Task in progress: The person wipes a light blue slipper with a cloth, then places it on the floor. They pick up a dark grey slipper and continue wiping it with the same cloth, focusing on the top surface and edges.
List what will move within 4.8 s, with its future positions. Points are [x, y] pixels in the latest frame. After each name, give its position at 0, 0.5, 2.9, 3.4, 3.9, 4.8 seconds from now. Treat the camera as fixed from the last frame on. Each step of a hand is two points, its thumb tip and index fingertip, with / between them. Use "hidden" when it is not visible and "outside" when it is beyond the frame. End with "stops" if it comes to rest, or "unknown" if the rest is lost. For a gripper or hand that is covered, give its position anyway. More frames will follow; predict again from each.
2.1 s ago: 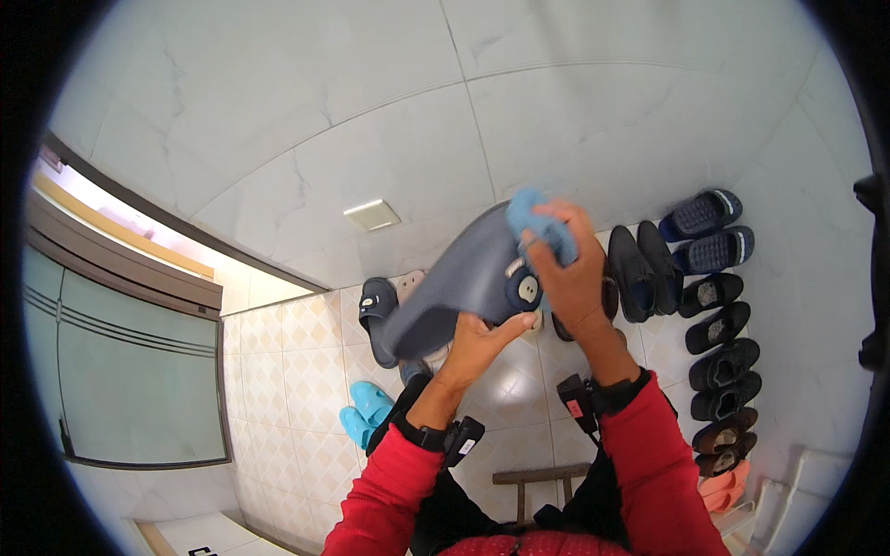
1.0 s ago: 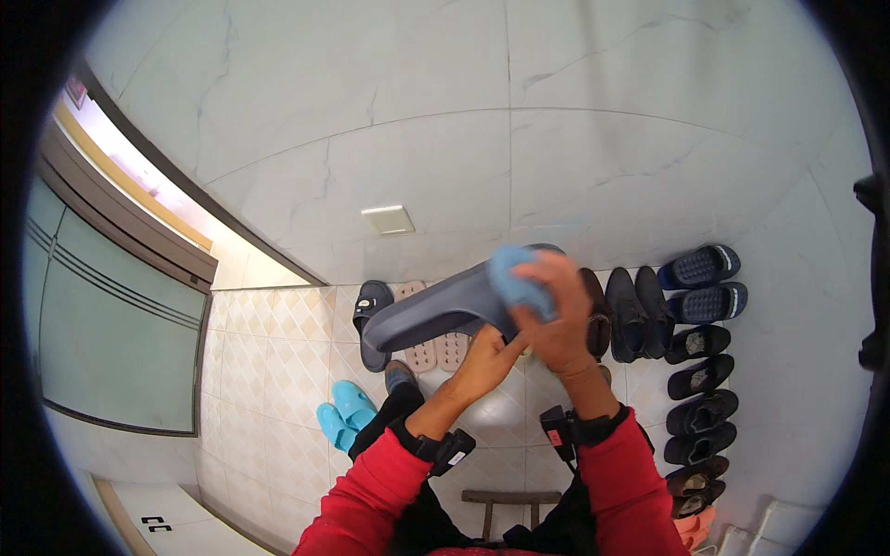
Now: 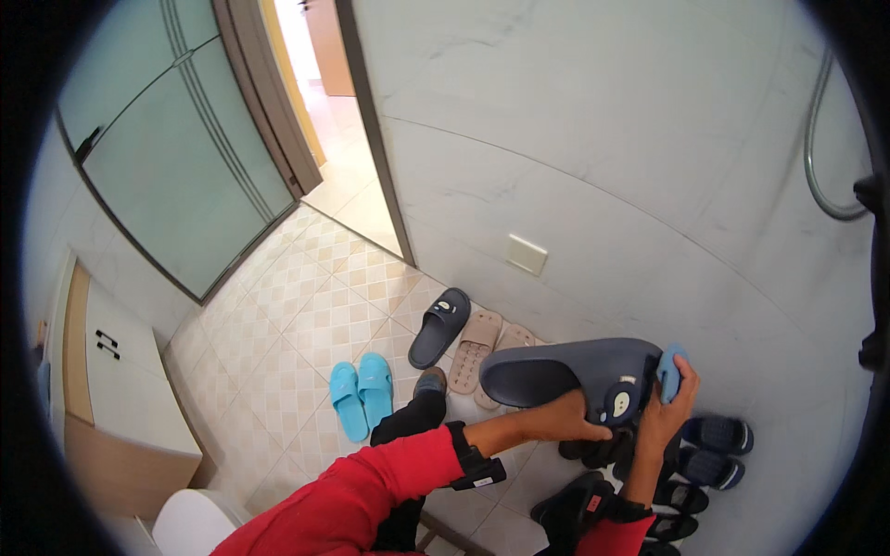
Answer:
dark grey slipper: [581, 373] [584, 361] [559, 359] [556, 359] [561, 354] [594, 350]
light blue cloth: [670, 373] [665, 375] [612, 380] [611, 379] [610, 376] [685, 372]
left hand: [608, 436]/[616, 389] [609, 397]/[617, 373] [599, 362]/[607, 351] [597, 361]/[605, 350] [593, 357]/[602, 349] [587, 376]/[592, 349]

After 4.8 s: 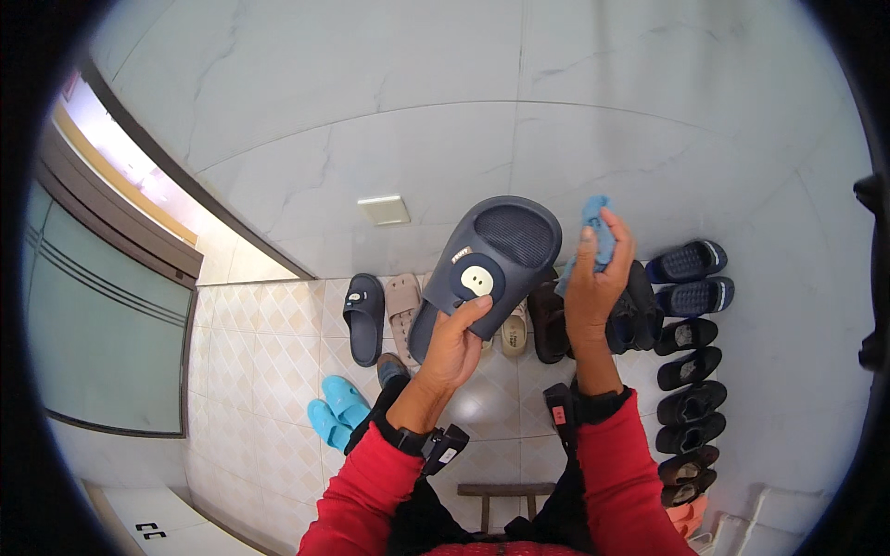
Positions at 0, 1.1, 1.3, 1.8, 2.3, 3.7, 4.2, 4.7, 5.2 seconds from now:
dark grey slipper: [480, 268] [472, 296] [485, 294] [472, 287] [468, 291] [470, 285] [470, 277] [462, 277] [462, 266]
light blue cloth: [595, 236] [548, 257] [599, 238] [576, 251] [559, 258] [557, 256] [573, 263] [534, 279] [501, 312]
left hand: [486, 299]/[480, 267] [528, 343]/[521, 312] [528, 341]/[521, 314] [529, 338]/[519, 305] [527, 342]/[523, 311] [516, 323]/[509, 297] [484, 305]/[474, 269] [490, 309]/[482, 280] [442, 283]/[452, 257]
right hand: [575, 236]/[590, 214] [536, 255]/[548, 227] [580, 233]/[604, 213] [553, 252]/[575, 224] [546, 256]/[558, 234] [548, 256]/[561, 238] [553, 265]/[567, 248] [544, 290]/[537, 270] [497, 307]/[503, 287]

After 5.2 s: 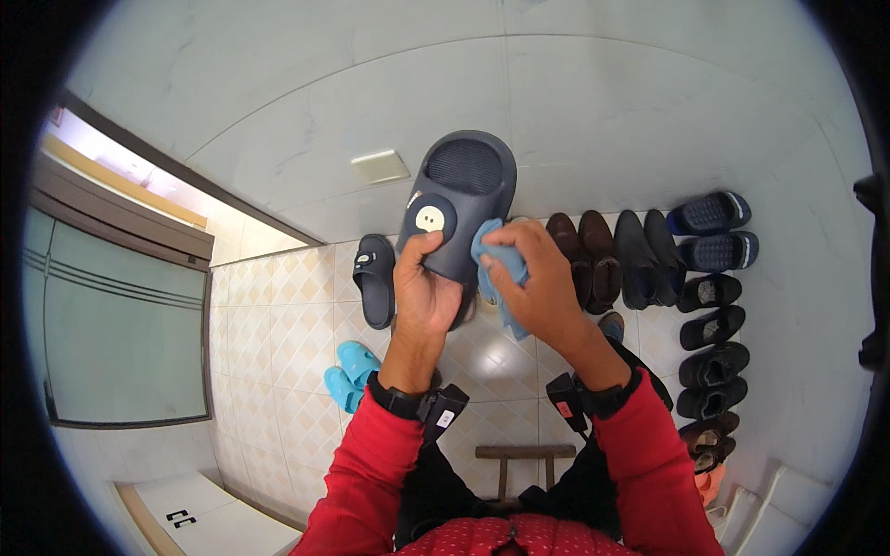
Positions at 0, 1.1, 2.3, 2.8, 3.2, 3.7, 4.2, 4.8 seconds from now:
dark grey slipper: [456, 215] [478, 229] [423, 226] [423, 247] [428, 243] [432, 246] [437, 240] [464, 225]
light blue cloth: [499, 264] [565, 212] [475, 298] [461, 320] [509, 309] [502, 406] [477, 356] [480, 268]
left hand: [434, 235]/[446, 207] [474, 255]/[476, 221] [378, 213]/[403, 195] [388, 217]/[403, 204] [399, 216]/[412, 205] [405, 216]/[418, 204] [403, 214]/[416, 200] [440, 225]/[458, 214]
right hand: [495, 258]/[500, 236] [555, 210]/[566, 189] [479, 306]/[476, 285] [478, 335]/[459, 321] [455, 338]/[448, 329] [466, 390]/[447, 383] [485, 359]/[465, 347] [480, 281]/[474, 258]

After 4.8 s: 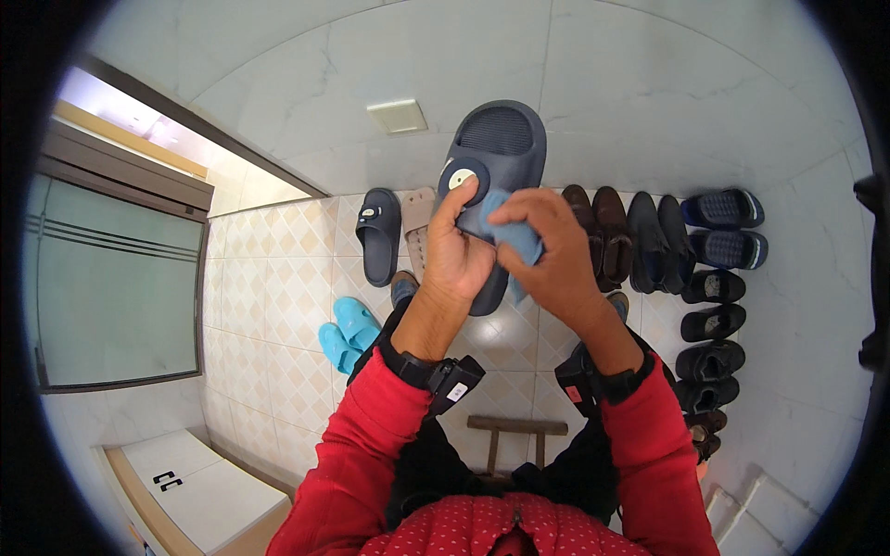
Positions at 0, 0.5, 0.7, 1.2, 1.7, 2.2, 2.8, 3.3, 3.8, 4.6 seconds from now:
dark grey slipper: [492, 183] [486, 182] [489, 178] [491, 194] [490, 179] [479, 188] [462, 180] [476, 191] [484, 193] [532, 256]
light blue cloth: [509, 231] [538, 214] [501, 251] [537, 219] [556, 213] [567, 208] [590, 216] [570, 217] [601, 200] [571, 206]
left hand: [467, 180]/[485, 171] [480, 180]/[493, 170] [452, 172]/[481, 167] [450, 173]/[486, 163] [496, 195]/[503, 180] [534, 224]/[528, 201] [529, 219]/[510, 187] [542, 260]/[538, 230] [546, 271]/[535, 244] [532, 335]/[531, 328]
right hand: [507, 245]/[504, 219] [526, 225]/[530, 197] [504, 260]/[499, 235] [529, 227]/[533, 198] [551, 215]/[552, 194] [560, 214]/[565, 182] [580, 209]/[591, 180] [561, 228]/[562, 190] [587, 204]/[593, 171] [565, 210]/[566, 180]

